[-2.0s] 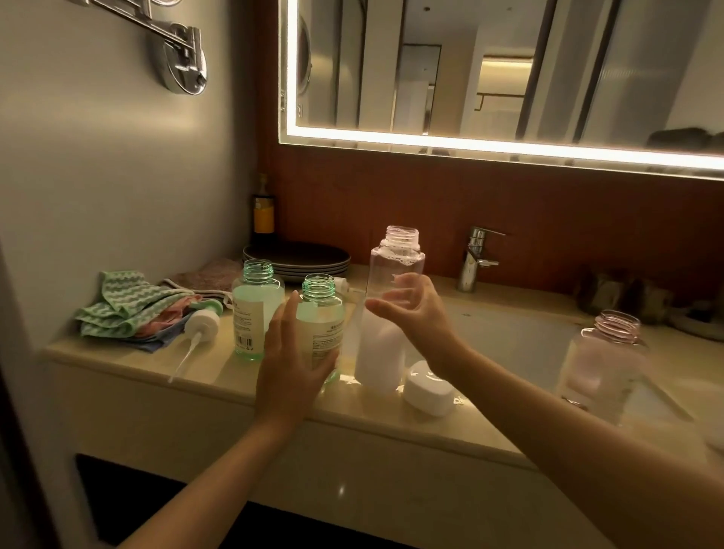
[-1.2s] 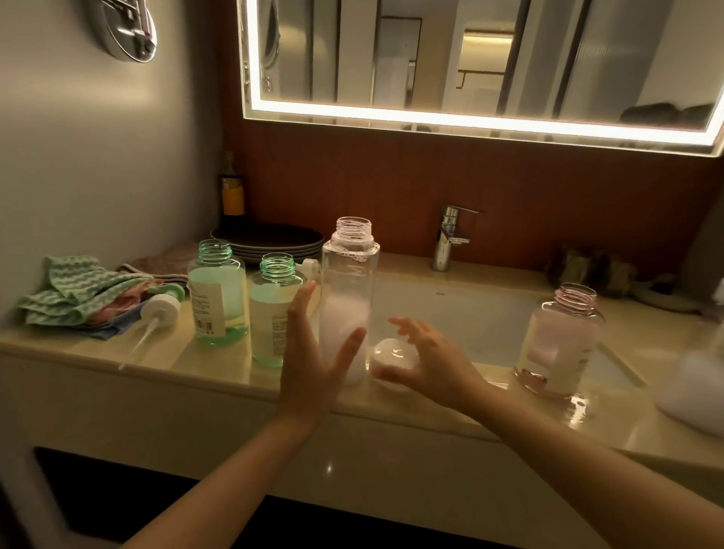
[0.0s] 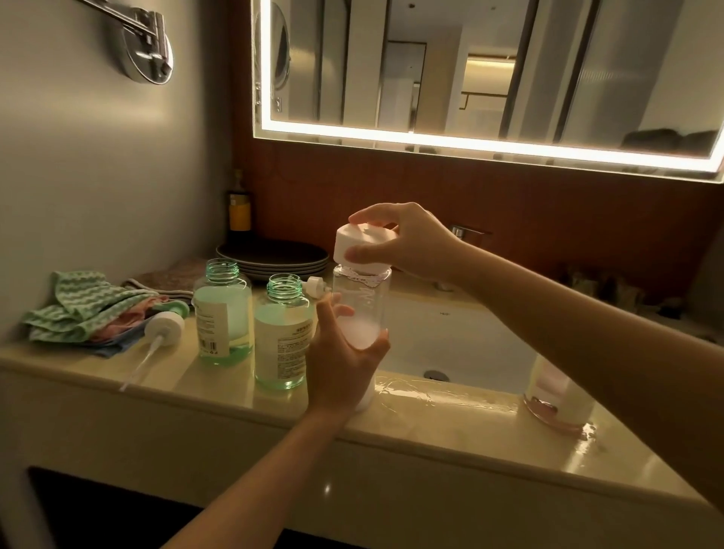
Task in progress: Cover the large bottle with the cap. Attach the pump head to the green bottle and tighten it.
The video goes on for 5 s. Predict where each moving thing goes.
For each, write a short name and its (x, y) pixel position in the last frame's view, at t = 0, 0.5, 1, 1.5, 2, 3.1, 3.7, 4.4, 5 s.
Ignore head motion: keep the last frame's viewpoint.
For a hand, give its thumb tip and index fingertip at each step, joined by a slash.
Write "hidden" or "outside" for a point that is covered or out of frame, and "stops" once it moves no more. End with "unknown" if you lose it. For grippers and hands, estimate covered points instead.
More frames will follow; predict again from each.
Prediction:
large clear bottle: (358, 326) (358, 328) (358, 327) (358, 328) (357, 329) (358, 331) (333, 346) (41, 286) (76, 289)
white bottle cap: (362, 247) (362, 250) (362, 250) (363, 250) (361, 252) (364, 254) (333, 261) (17, 194) (66, 212)
left hand: (390, 329)/(343, 293) (391, 332)/(342, 297) (389, 336)/(342, 300) (393, 338)/(344, 302) (391, 341)/(343, 304) (387, 345)/(340, 307) (370, 361)/(314, 320) (94, 295)/(27, 275) (113, 296)/(60, 274)
right hand: (344, 248)/(346, 215) (342, 244)/(338, 212) (340, 244)/(349, 210) (345, 251)/(346, 203) (346, 265)/(350, 220) (344, 260)/(352, 238) (365, 209)/(370, 223) (176, 318)/(195, 324) (147, 343)/(159, 345)

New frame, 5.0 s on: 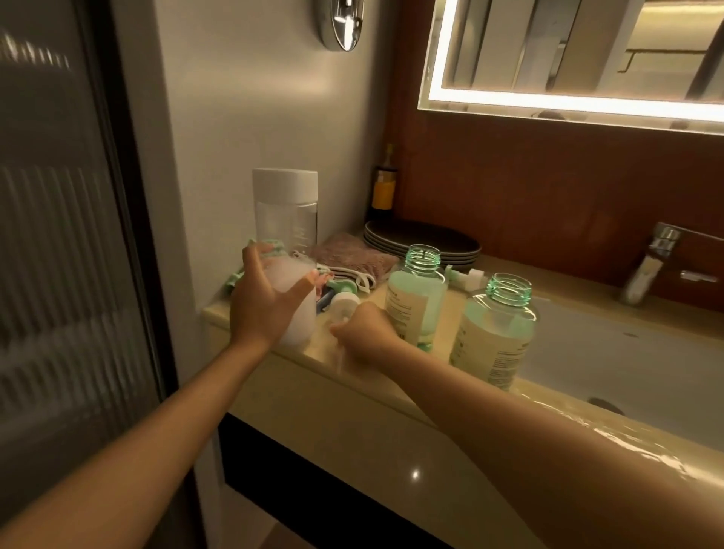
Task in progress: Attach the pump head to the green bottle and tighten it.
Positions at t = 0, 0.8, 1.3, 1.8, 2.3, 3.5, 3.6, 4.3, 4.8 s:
large clear bottle: (286, 263) (336, 272) (357, 268) stops
white bottle cap: (285, 186) (335, 199) (370, 202) stops
green and white pump head: (344, 306) (441, 215) (632, 162) (519, 226) (534, 255) (506, 282) stops
left hand: (315, 273)/(272, 246) (371, 281)/(319, 256) (464, 295)/(420, 241) (556, 345)/(492, 283) (542, 341)/(486, 283) (528, 342)/(482, 285) (527, 342)/(483, 286) (522, 346)/(476, 287) (522, 347)/(475, 288)
right hand: (334, 323)/(342, 326) (457, 232)/(446, 260) (578, 185)/(561, 203) (502, 261)/(501, 272) (499, 266)/(527, 234) (509, 264)/(499, 260) (493, 264)/(496, 248) (497, 267)/(491, 265) (501, 270)/(491, 265)

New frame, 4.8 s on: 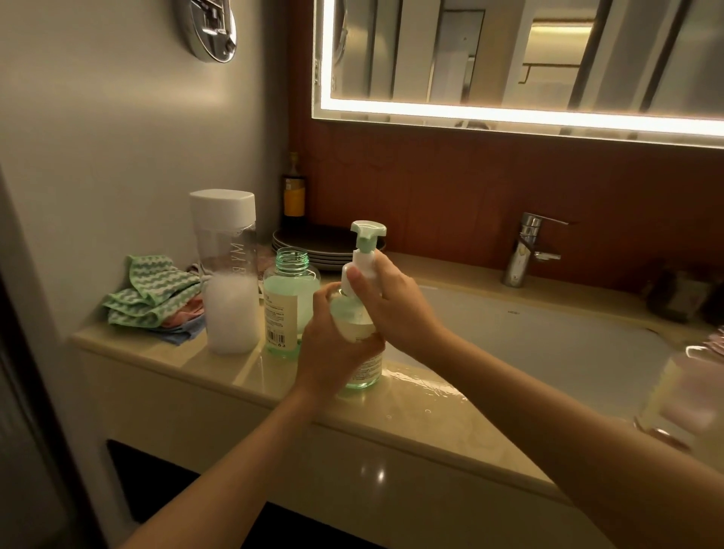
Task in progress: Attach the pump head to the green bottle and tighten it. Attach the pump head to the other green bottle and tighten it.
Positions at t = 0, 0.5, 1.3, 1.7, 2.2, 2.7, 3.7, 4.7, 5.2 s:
green labeled bottle: (356, 333) (356, 333) (360, 333) (358, 331) (359, 331) (350, 319) (340, 276) stops
green labeled bottle: (291, 306) (291, 306) (291, 306) (291, 306) (291, 306) (291, 306) (285, 299) (291, 298) (307, 307)
green and white pump head: (362, 275) (361, 276) (362, 275) (361, 272) (361, 272) (349, 263) (336, 243) stops
green and white pump head: hidden hidden hidden hidden hidden hidden (371, 275) (404, 275) (411, 228)
left hand: (386, 333)/(343, 283) (388, 332)/(343, 282) (387, 329)/(344, 285) (389, 331)/(340, 283) (387, 333)/(337, 280) (334, 321)/(304, 303) (300, 313)/(268, 284) (320, 313)/(262, 262) (330, 302)/(277, 276)
right hand: (345, 263)/(348, 260) (344, 267)/(356, 257) (332, 278)/(351, 246) (315, 264)/(353, 263) (315, 258)/(347, 268) (331, 263)/(354, 244) (363, 281)/(374, 257) (381, 276)/(394, 268) (384, 223)/(398, 214)

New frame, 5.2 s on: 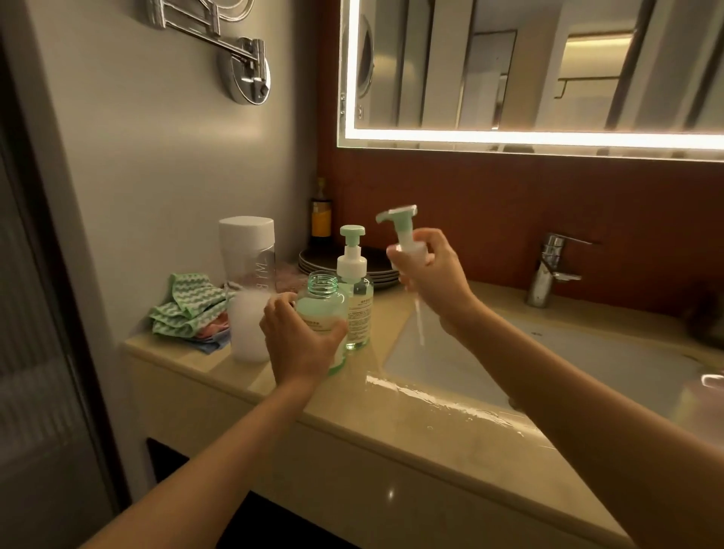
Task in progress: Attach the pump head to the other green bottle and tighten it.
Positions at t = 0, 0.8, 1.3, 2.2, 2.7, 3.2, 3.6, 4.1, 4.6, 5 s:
green labeled bottle: (321, 323) (357, 340) stops
green and white pump head: (412, 251) (382, 223) (355, 267) (359, 289) (360, 289) (359, 289) stops
left hand: (342, 319)/(295, 294) (385, 346)/(344, 299) (386, 347)/(343, 301) (388, 348)/(343, 304) (389, 346)/(343, 302) (391, 347)/(344, 303) (388, 350)/(343, 303) (385, 350)/(343, 303) (388, 344)/(339, 302) (383, 346)/(337, 303)
right hand: (388, 246)/(404, 238) (368, 215)/(381, 205) (343, 260)/(352, 249) (341, 284)/(356, 275) (337, 280)/(360, 278) (337, 277)/(359, 272) (332, 273)/(349, 270) (330, 273)/(348, 273) (321, 284)/(346, 269) (318, 274)/(349, 264)

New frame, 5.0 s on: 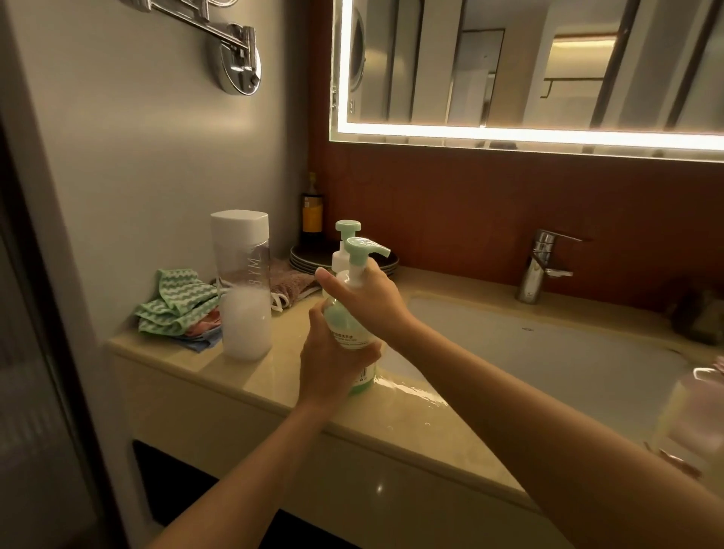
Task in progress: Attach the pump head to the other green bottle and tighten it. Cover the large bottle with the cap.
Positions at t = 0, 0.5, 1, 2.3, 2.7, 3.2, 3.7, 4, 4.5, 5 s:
green labeled bottle: (350, 338) (346, 336) (346, 336) (339, 328) (338, 328) (335, 327) (326, 322) (330, 325) (353, 339) hidden
green and white pump head: (352, 281) (346, 279) (347, 279) (342, 281) (339, 281) (336, 278) (326, 275) (331, 278) (351, 284) hidden
left hand: (380, 342)/(333, 299) (380, 343)/(327, 295) (380, 339)/(324, 294) (371, 328)/(316, 292) (366, 326)/(317, 294) (366, 325)/(312, 292) (350, 317)/(294, 282) (384, 313)/(342, 279) (637, 374)/(580, 331) outside/(718, 367)
right hand: (315, 269)/(345, 259) (308, 265)/(337, 258) (306, 275)/(341, 261) (314, 281)/(359, 239) (318, 296)/(349, 263) (314, 275)/(338, 261) (328, 297)/(356, 256) (418, 282)/(433, 266) (694, 357)/(682, 342) outside

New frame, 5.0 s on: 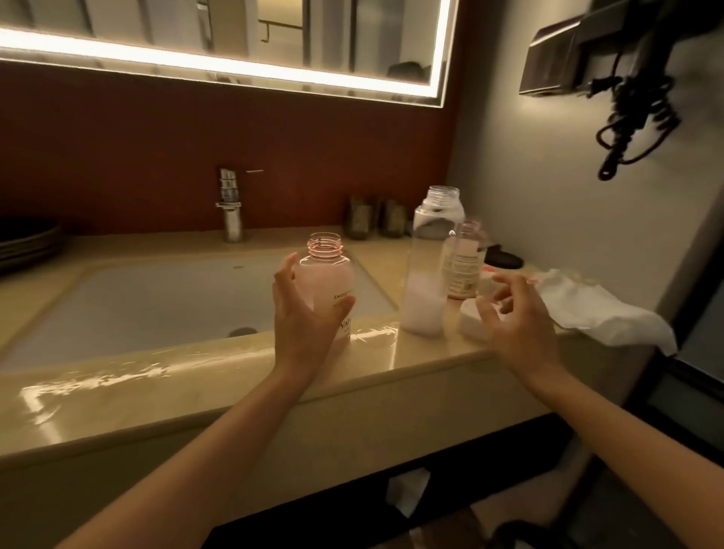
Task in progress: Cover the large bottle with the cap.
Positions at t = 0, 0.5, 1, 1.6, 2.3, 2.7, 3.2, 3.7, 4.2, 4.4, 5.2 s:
white bottle cap: (477, 319) (481, 318) (496, 243) (454, 182) (448, 189) (448, 189) (447, 190) (447, 191) (447, 193) (448, 192) (445, 200)
left hand: (352, 295)/(298, 250) (440, 295)/(400, 244) (469, 275)/(404, 222) (467, 265)/(419, 231) (465, 269)/(418, 235) (463, 271)/(418, 237) (463, 273)/(418, 238) (460, 274)/(419, 242) (460, 276)/(418, 244) stops
right hand: (476, 294)/(490, 274) (463, 319)/(479, 284) (481, 241)/(503, 221) (443, 176)/(451, 164) (429, 187)/(455, 161) (435, 190)/(429, 163) (420, 183)/(433, 160) (419, 184)/(433, 163) (414, 175)/(434, 162) (427, 193)/(426, 170) (423, 161)/(455, 174)

